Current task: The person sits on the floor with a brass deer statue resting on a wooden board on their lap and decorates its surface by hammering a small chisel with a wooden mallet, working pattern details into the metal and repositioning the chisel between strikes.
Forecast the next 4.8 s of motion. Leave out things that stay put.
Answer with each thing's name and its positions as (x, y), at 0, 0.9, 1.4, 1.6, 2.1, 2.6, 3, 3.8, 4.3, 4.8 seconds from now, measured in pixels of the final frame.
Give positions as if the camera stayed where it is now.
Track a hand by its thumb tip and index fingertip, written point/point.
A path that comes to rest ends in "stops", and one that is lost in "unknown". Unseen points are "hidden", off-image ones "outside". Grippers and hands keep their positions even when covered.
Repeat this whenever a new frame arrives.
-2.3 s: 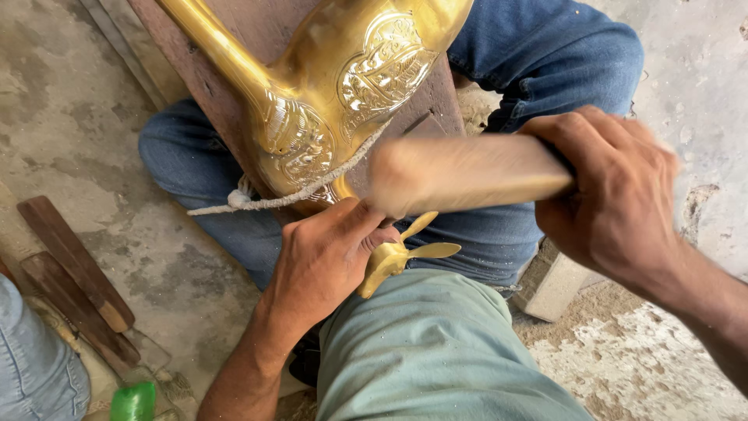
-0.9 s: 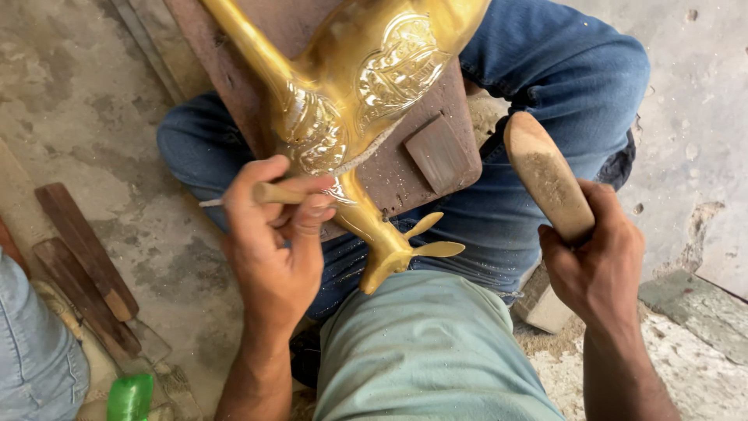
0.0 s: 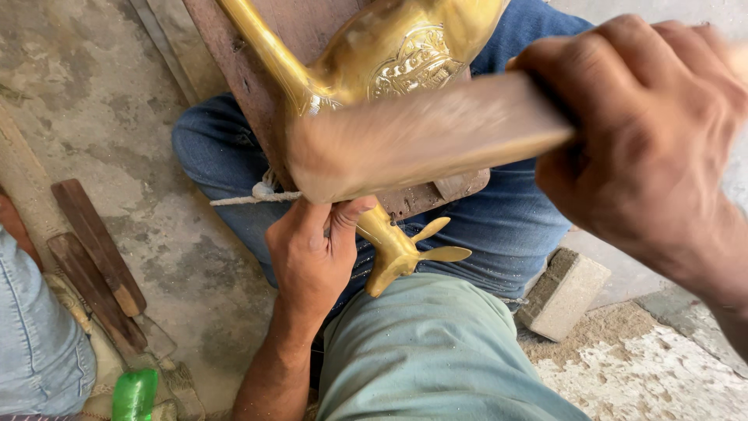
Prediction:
wooden mallet: (491, 119) (508, 133) (468, 121) (496, 134) (485, 146) (530, 162) (523, 142) (531, 212) (595, 160) (554, 122)
small chisel: hidden hidden (349, 191) (357, 192) (367, 200) (376, 207) (384, 213) (374, 193) (366, 179) (380, 166)
left hand: (368, 197)/(354, 179) (366, 202)/(346, 185) (374, 204)/(357, 185) (379, 205)/(366, 192) (390, 209)/(373, 196) (396, 208)/(380, 193) (397, 224)/(385, 198) (383, 217)/(376, 205) (382, 201)/(366, 155) (373, 195)/(376, 145)
right hand: (555, 120)/(528, 61) (520, 113)/(528, 104) (548, 156)/(534, 90) (545, 145)/(523, 92) (541, 160)/(538, 105) (562, 177)/(547, 134) (547, 177)/(565, 125) (576, 229)/(578, 181) (586, 193)/(619, 152) (541, 161)/(563, 116)

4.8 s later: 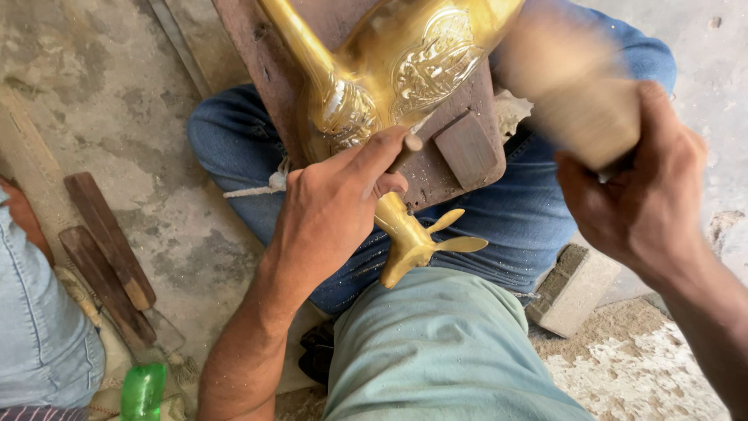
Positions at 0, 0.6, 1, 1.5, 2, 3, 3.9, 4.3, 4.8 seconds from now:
wooden mallet: (581, 105) (549, 90) (497, 108) (455, 122) (423, 140) (343, 185) (388, 244) (431, 209) (451, 228)
small chisel: (404, 151) (371, 172) (356, 180) (344, 194) hidden hidden hidden hidden hidden
left hand: (396, 180)/(402, 129) (386, 193)/(369, 151) (375, 196)/(355, 160) (365, 197)/(351, 188) (362, 204)/(350, 189) (355, 216)/(351, 218) (378, 223)/(360, 208) (374, 232)/(370, 227) (386, 263)/(364, 219)
right hand: (567, 145)/(590, 99) (574, 138)/(593, 70) (544, 115)/(541, 67) (533, 120)/(499, 60) (523, 149)/(452, 72) (459, 156)/(408, 94) (472, 209)/(451, 156) (507, 203)/(442, 138) (539, 197)/(513, 149)

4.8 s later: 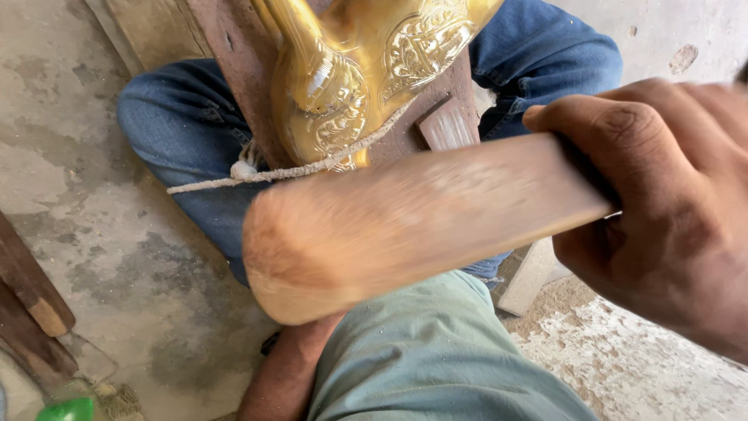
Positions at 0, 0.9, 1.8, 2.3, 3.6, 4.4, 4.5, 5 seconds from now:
wooden mallet: (467, 208) (603, 165) (606, 205) (610, 204) outside outside (365, 28) (323, 56)
small chisel: hidden (304, 180) (236, 123) (194, 88) (268, 114) (257, 142) (260, 145) (256, 162)
knotted white rope: (302, 171) (326, 165) outside (315, 12) (164, 144) stops
left hand: (378, 254)/(353, 207) (329, 194)/(306, 186) outside (201, 119)/(176, 98) (297, 146)/(251, 100) (287, 163)/(246, 134) (287, 166)/(247, 136) (285, 167)/(261, 157)
right hand: (557, 172)/(544, 119) (554, 201)/(566, 177) (549, 241)/(561, 215) (554, 249)/(560, 216) (581, 1)/outside outside (519, 3)/outside (442, 19)/outside

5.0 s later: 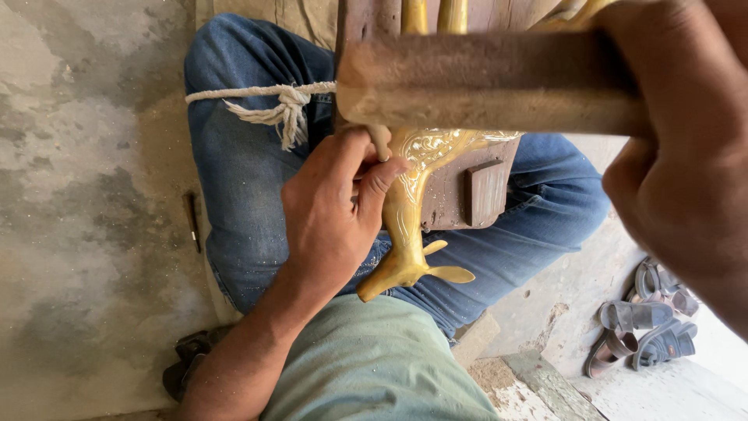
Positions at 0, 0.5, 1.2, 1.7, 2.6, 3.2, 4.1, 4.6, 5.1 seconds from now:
wooden mallet: (538, 84) (485, 79) (488, 157) (515, 235) (638, 154) (559, 120) (452, 75) (565, 22) (588, 32)
small chisel: (380, 141) (360, 149) hidden hidden (347, 106) (438, 77) (395, 77) (373, 77) (429, 82)
left hand: (408, 157)/(383, 140) (397, 161)/(372, 152) (398, 198)/(379, 198) (399, 199)/(386, 189) (387, 126)/(354, 91) (448, 120)/(454, 48) (383, 131)/(365, 133) (405, 107)/(382, 82) (434, 117)/(432, 75)
right hand: (648, 100)/(604, 1) (610, 90)/(531, 10) (589, 168)/(564, 88) (595, 219)/(614, 135) (619, 183)/(621, 94) (617, 152)/(615, 62) (601, 114)/(591, 24) (604, 108)/(591, 27) (603, 106)/(592, 25)

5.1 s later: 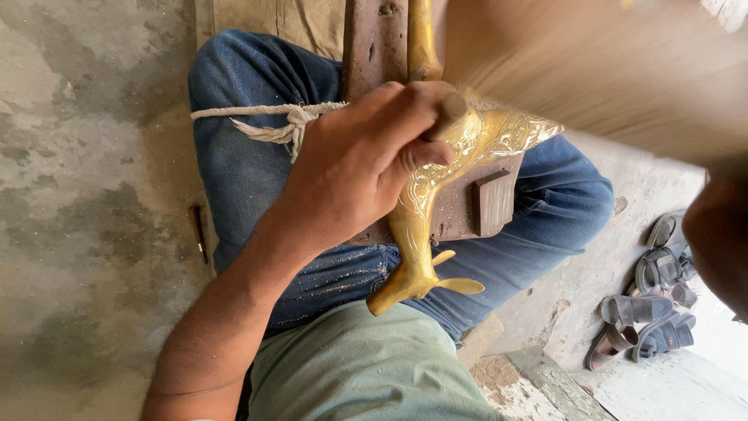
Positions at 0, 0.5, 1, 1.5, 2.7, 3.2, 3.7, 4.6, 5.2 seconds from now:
wooden mallet: (608, 76) outside outside (544, 36) outside (714, 15) outside (486, 85) (460, 161)
small chisel: (445, 117) (433, 101) (433, 115) (372, 160) (456, 143) (422, 108) (452, 108) hidden hidden
left hand: (449, 149)/(449, 111) (447, 145)/(433, 102) (439, 150)/(425, 113) (400, 174)/(379, 165) (431, 181)/(448, 127) (435, 146)/(421, 96) (436, 146)/(441, 98) (377, 180)/(360, 164) (384, 183)/(360, 163)
right hand: (620, 145)/(613, 73) outside outside outside (719, 67)/(730, 18) outside (680, 44)/outside (582, 27)/outside (545, 106)/(539, 23)

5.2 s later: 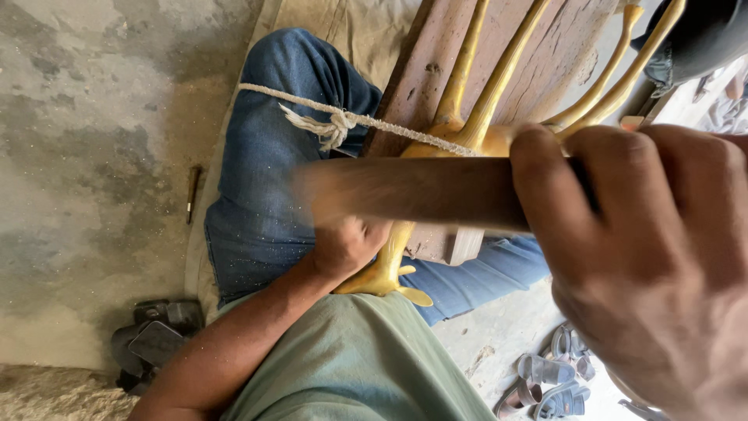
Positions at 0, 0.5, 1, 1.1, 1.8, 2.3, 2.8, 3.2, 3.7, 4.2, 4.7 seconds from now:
wooden mallet: (479, 193) (599, 180) (661, 137) (631, 146) (637, 127) (505, 161) (459, 175) (444, 226) (460, 212) (612, 198) (509, 273)
small chisel: hidden (406, 176) (425, 169) (427, 158) (438, 163) hidden hidden hidden hidden (462, 188) (496, 232)
left hand: (396, 196)/(384, 175) (420, 194)/(414, 172) (432, 192)/(428, 163) (433, 186)/(431, 154) (433, 190)/(438, 156) (409, 192)/(404, 177) (377, 202)/(377, 197) (401, 202)/(392, 191) (400, 208)/(394, 186) (434, 205)/(460, 180) (466, 203)/(490, 210)
right hand: (536, 176)/(545, 133) (664, 209)/(673, 149) (628, 203)/(642, 167) (636, 193)/(649, 159) (619, 164)/(606, 137) (587, 170)/(569, 108) (512, 168)/(500, 108) (526, 189)/(519, 132) (552, 192)/(555, 124) (622, 233)/(623, 198) (513, 283)/(535, 277)

